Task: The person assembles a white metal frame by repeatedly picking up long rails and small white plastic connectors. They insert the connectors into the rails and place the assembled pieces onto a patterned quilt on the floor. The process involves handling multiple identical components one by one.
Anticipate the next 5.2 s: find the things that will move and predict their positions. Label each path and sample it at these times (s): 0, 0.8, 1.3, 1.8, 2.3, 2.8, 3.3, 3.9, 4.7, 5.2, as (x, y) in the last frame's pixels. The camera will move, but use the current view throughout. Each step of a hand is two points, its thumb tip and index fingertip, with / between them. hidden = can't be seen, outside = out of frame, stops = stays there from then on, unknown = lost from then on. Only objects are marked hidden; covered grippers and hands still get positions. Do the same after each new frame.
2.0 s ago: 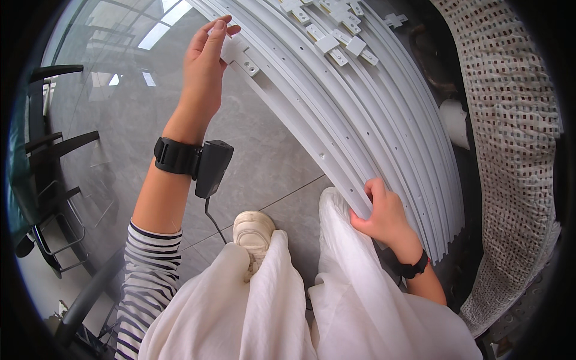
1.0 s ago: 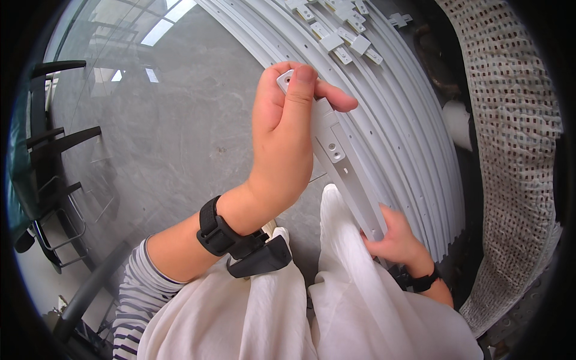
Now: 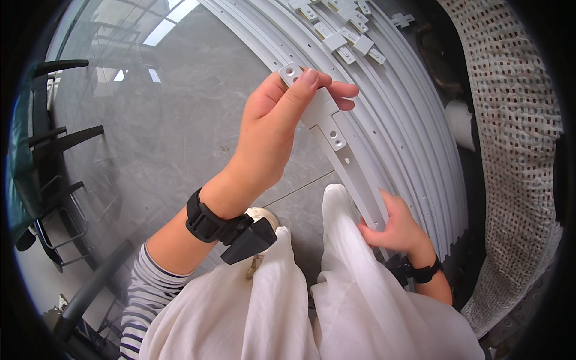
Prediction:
long white rail: (369, 205) (379, 223) (379, 227) (377, 221) (355, 174) (313, 128) (325, 121) stops
white plastic connector: (317, 105) (322, 101) (330, 112) (339, 128) (307, 89) hidden hidden hidden hidden hidden
left hand: (308, 72)/(334, 83) (311, 55)/(344, 72) (317, 74)/(347, 82) (331, 101)/(351, 105) (357, 178)/(357, 165) (230, 21)/(229, 18) (335, 172)/(341, 137) (322, 109)/(323, 89) (318, 69)/(317, 45) (312, 63)/(305, 38)
right hand: (359, 230)/(360, 206) (367, 251)/(373, 234) (367, 249)/(375, 232) (364, 240)/(371, 223) (351, 203)/(360, 171) (371, 197)/(375, 176) (429, 142)/(434, 123) (431, 125)/(448, 103) (424, 115)/(430, 109) (429, 151)/(433, 142)

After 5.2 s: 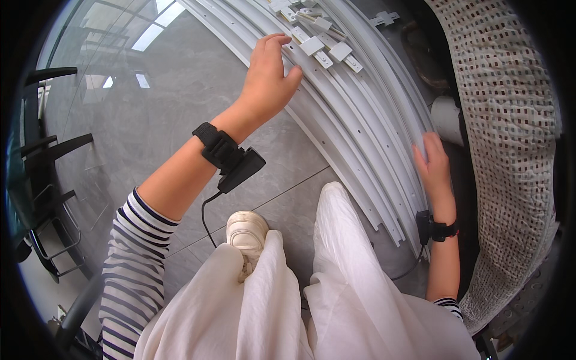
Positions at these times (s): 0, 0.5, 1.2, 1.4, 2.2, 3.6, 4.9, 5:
long white rail: (402, 94) (330, 127) (387, 197) (382, 198) (371, 210) (359, 219) (349, 226) (349, 226)
white plastic connector: (311, 46) (311, 46) (311, 46) (312, 52) (315, 142) (309, 165) (304, 192) (304, 192)
left hand: (295, 65)/(288, 40) (219, 18)/(241, 23) (323, 114)/(336, 95) (301, 66)/(318, 47) (325, 160)/(321, 142) (320, 181)/(310, 158) (315, 204)/(301, 182) (316, 205)/(302, 183)
right hand: (416, 148)/(421, 139) (403, 210)/(403, 197) (375, 208)/(387, 190) (372, 211)/(385, 197) (361, 218)/(373, 204) (348, 226)/(359, 210) (336, 233)/(352, 217) (335, 233)/(351, 217)

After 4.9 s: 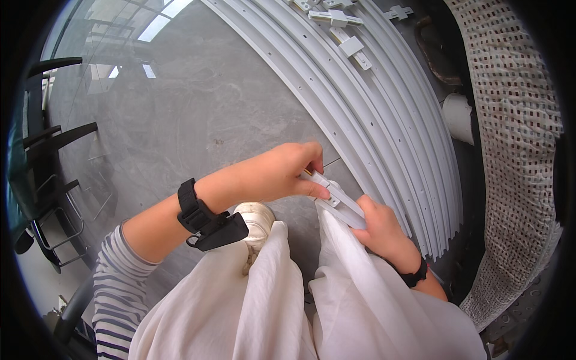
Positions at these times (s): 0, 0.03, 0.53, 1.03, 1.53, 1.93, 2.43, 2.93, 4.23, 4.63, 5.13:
long white rail: (358, 220) (358, 221) (358, 199) (350, 139) (320, 110) (310, 108) (319, 121) (319, 121) (319, 121) (319, 121) hidden
white plastic connector: (319, 183) (319, 183) (317, 155) (260, 41) hidden hidden hidden hidden hidden hidden hidden
long white rail: hidden hidden hidden hidden hidden hidden hidden hidden (418, 71) (425, 69) (332, 130)
white plastic connector: (351, 47) (351, 47) (351, 47) (351, 47) (351, 47) (351, 47) (351, 47) (351, 47) (330, 84) (298, 59) (215, 74)
left hand: (326, 196)/(312, 173) (326, 198)/(313, 174) (323, 168)/(316, 144) (260, 43)/(260, 45) (259, 43)/(239, 26) (274, 69)/(248, 45) (265, 61)/(242, 41) (324, 67)/(361, 49) (331, 92)/(338, 79) (311, 64)/(308, 50) (196, 54)/(215, 50)
right hand: (344, 227)/(361, 211) (343, 227)/(360, 211) (345, 205)/(361, 190) (375, 189)/(388, 164) (369, 188)/(376, 160) (346, 177)/(346, 152) (376, 145)/(381, 124) (410, 84)/(412, 67) (418, 83)/(428, 78) (438, 91)/(440, 77) (408, 191)/(404, 179)

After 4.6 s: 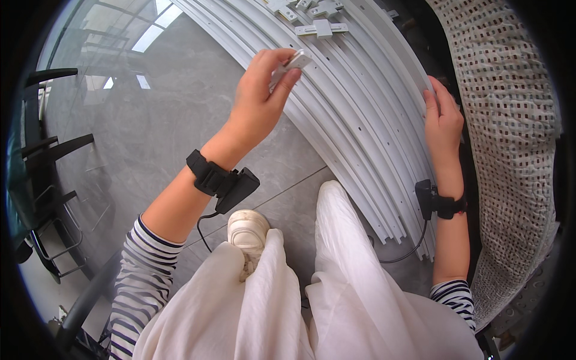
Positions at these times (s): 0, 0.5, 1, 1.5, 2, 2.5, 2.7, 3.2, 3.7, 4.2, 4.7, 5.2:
long white rail: (412, 72) (321, 136) (339, 170) (369, 196) (365, 202) (359, 211) (356, 215) (351, 223) (350, 193) (322, 142) (314, 131) (314, 131)
white plastic connector: (286, 68) (207, 85) (245, 97) (292, 132) (287, 146) (292, 163) (290, 170) (297, 196) (294, 145) (193, 4) hidden hidden
left hand: (299, 73)/(296, 59) (189, 66)/(208, 61) (248, 83)/(257, 79) (300, 140)/(314, 117) (296, 172)/(307, 136) (289, 182)/(302, 152) (282, 193)/(296, 161) (292, 215)/(305, 185) (290, 162)/(302, 138) (216, 32)/(224, 11) (296, 125)/(310, 86) (280, 70)/(284, 41)
right hand: (426, 93)/(428, 78) (400, 193)/(395, 182) (377, 227)/(386, 212) (364, 213)/(375, 196) (358, 219)/(371, 203) (350, 226)/(365, 212) (344, 230)/(361, 216) (336, 236)/(353, 220) (346, 205)/(360, 184) (365, 196)/(378, 170) (413, 124)/(422, 106) (406, 108)/(418, 94)

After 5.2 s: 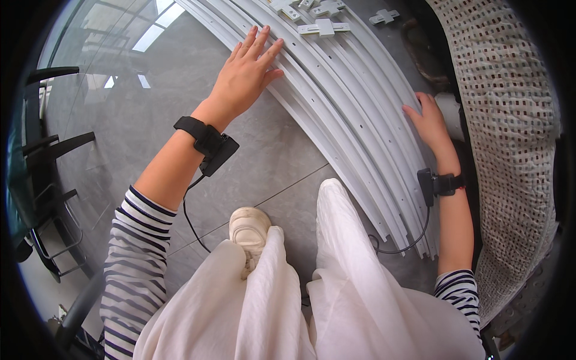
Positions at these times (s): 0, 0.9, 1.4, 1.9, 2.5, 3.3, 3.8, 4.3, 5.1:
long white rail: (403, 83) (407, 78) (400, 91) (377, 98) (350, 159) (372, 208) (370, 213) (365, 213) (361, 211)
white plastic connector: (324, 28) (324, 31) (278, 35) (239, 42) (253, 45) (309, 118) (320, 168) stops
left hand: (280, 69)/(285, 40) (306, 43)/(314, 21) (275, 51)/(276, 39) (240, 58)/(253, 50) (248, 57)/(272, 53) (292, 130)/(307, 134) (324, 181)/(310, 167) (319, 177)/(306, 162) (317, 177)/(305, 163)
right hand: (405, 107)/(417, 93) (416, 91)/(421, 86) (416, 122)/(422, 114) (419, 162)/(420, 156) (400, 233)/(411, 223) (359, 212)/(368, 192) (358, 216)/(368, 199) (352, 218)/(364, 200) (346, 216)/(360, 199)

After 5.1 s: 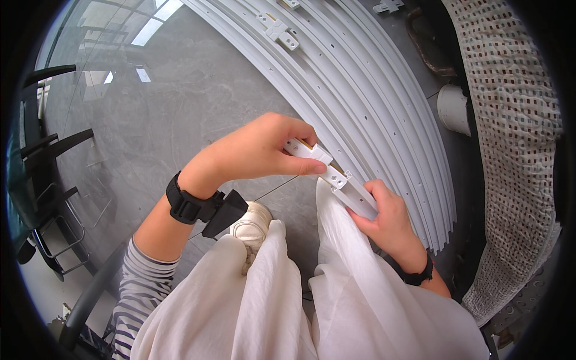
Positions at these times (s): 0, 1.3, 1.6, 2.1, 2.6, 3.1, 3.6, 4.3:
long white rail: (364, 206) (359, 210) (354, 213) (358, 205) (373, 198) (364, 202) (362, 198) (361, 194)
white plastic connector: (318, 160) (324, 179) (325, 189) (328, 179) (279, 118) (318, 160) (321, 162) (331, 168)
left hand: (318, 171)/(306, 157) (327, 192)/(315, 171) (327, 203)/(314, 183) (328, 189)/(316, 174) (287, 126)/(267, 126) (325, 169)/(304, 159) (327, 172)/(307, 159) (336, 174)/(316, 161)
right hand: (349, 210)/(363, 193) (345, 218)/(359, 199) (339, 219)/(353, 201) (344, 209)/(356, 190) (362, 204)/(375, 187) (352, 208)/(366, 188) (349, 206)/(365, 185) (346, 200)/(360, 181)

